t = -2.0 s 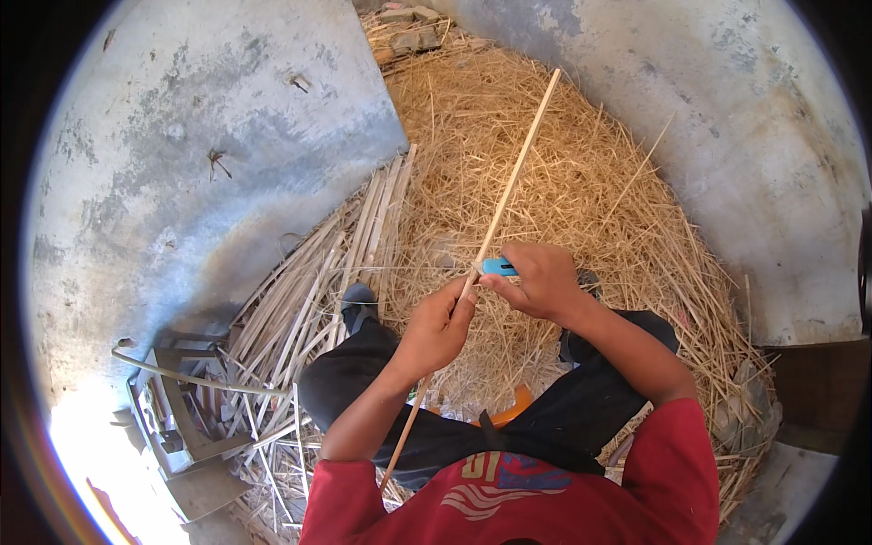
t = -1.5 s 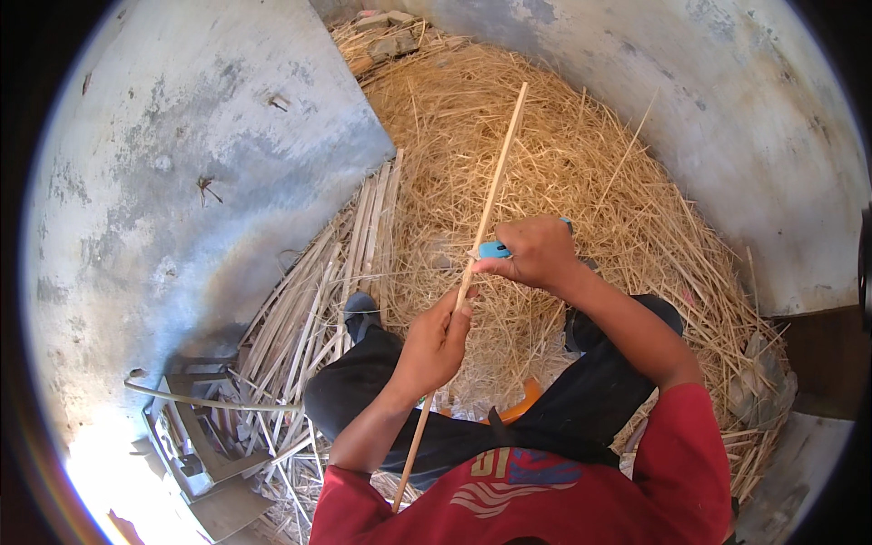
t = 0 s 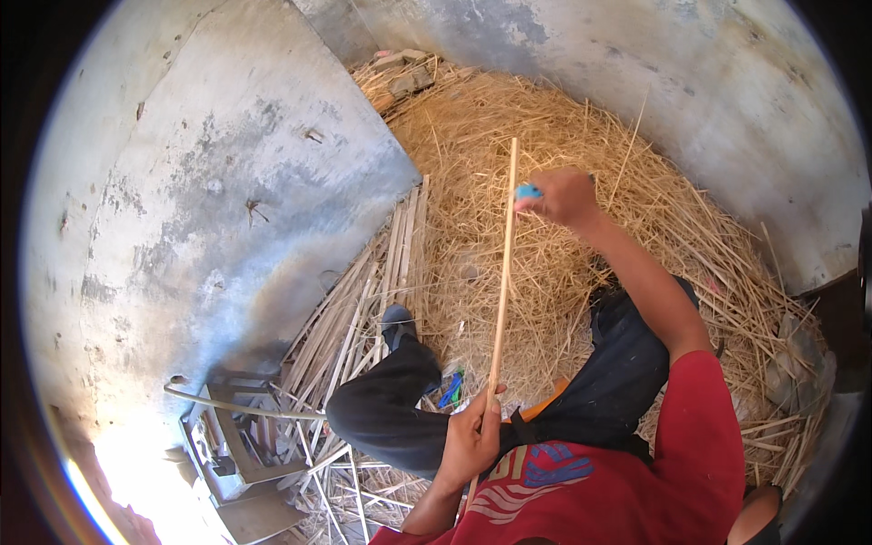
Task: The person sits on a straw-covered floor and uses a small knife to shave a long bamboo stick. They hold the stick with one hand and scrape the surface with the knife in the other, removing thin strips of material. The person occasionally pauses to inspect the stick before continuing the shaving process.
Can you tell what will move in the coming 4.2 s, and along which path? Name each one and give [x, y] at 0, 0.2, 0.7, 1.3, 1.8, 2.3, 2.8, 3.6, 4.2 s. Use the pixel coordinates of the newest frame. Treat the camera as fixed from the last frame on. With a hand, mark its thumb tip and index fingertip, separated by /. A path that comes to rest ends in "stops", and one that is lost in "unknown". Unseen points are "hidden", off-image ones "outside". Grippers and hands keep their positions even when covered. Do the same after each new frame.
long bamboo stick: [501, 324] [505, 328] [447, 319] [477, 273] [470, 282] [467, 276] [468, 286] stops
blue utility knife: [529, 192] [541, 174] [537, 201] [503, 255] [493, 258] [490, 257] [493, 267] [490, 277] [495, 248]
left hand: [496, 407]/[501, 388] [498, 419]/[503, 401] [452, 339]/[465, 327] [480, 281]/[493, 281] [474, 285]/[485, 292] [473, 285]/[476, 289] [476, 301]/[472, 300] stops
right hand: [518, 210]/[548, 196] [534, 177]/[561, 172] [521, 203]/[549, 204] [486, 276]/[514, 253] [477, 268]/[506, 252] [475, 280]/[506, 251] [477, 280]/[511, 260] [474, 287]/[507, 264] [480, 260]/[515, 246]

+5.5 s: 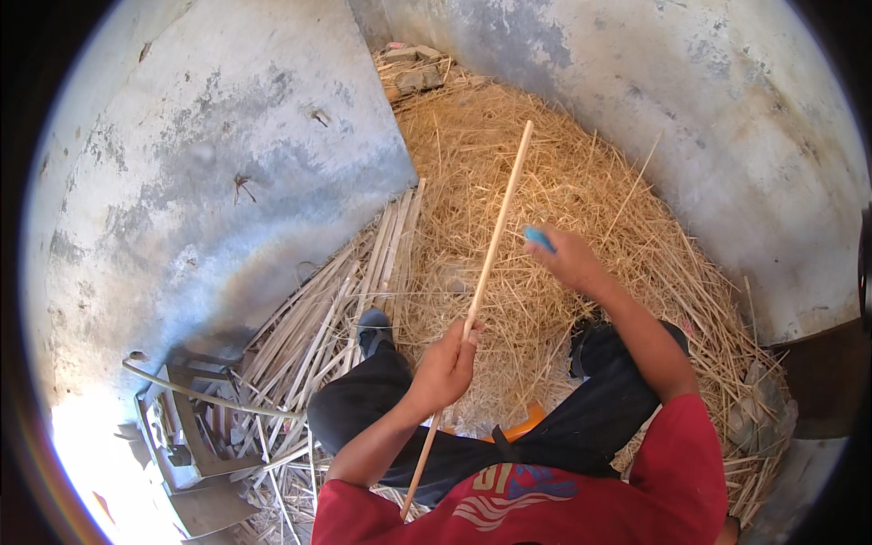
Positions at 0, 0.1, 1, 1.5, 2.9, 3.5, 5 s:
long bamboo stick: [471, 317] [470, 314] [474, 321] [477, 319] [487, 314] [478, 300] [507, 328]
blue utility knife: [540, 240] [515, 275] [502, 287] [505, 290] hidden [503, 293] [605, 175]
left hand: [473, 340]/[476, 329] [473, 334]/[477, 322] [477, 335]/[479, 314] [478, 342]/[477, 319] [482, 356]/[486, 336] [475, 324]/[472, 305] [494, 366]/[491, 340]
right hand: [528, 243]/[540, 243] [504, 287]/[519, 271] [487, 296]/[518, 284] [490, 299]/[521, 284] [614, 176]/[619, 199] [484, 313]/[521, 294] [592, 170]/[602, 189]

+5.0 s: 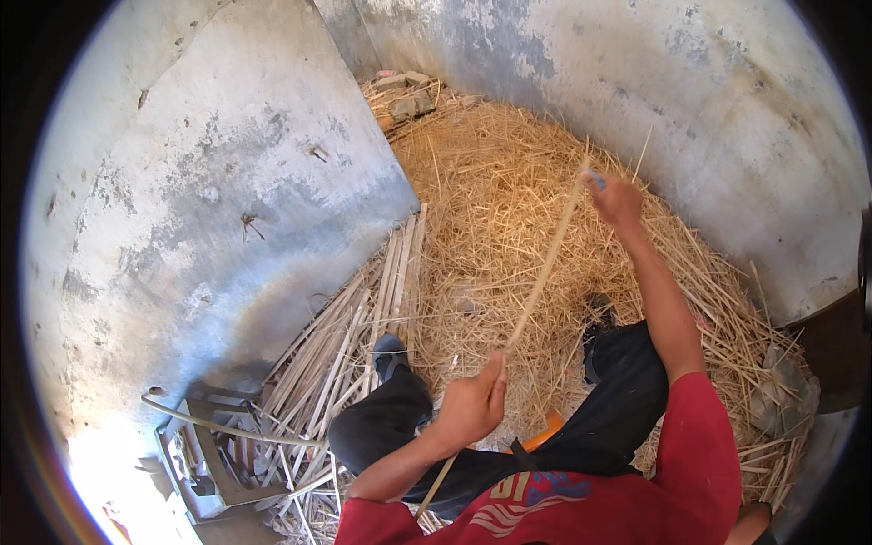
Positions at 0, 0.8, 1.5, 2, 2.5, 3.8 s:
long bamboo stick: [514, 341] [481, 323] [478, 329] [480, 331] [483, 333] [484, 319]
blue utility knife: [597, 181] [517, 299] [504, 297] [508, 290] [513, 271] [517, 310]
left hand: [504, 378]/[499, 353] [480, 336]/[496, 329] [481, 346]/[485, 330] [480, 353]/[483, 335] [480, 360]/[483, 345] [481, 337]/[500, 335]
right hand: [584, 178]/[596, 195] [496, 318]/[530, 303] [490, 301]/[527, 290] [487, 316]/[528, 296] [498, 286]/[529, 273] [498, 327]/[529, 311]

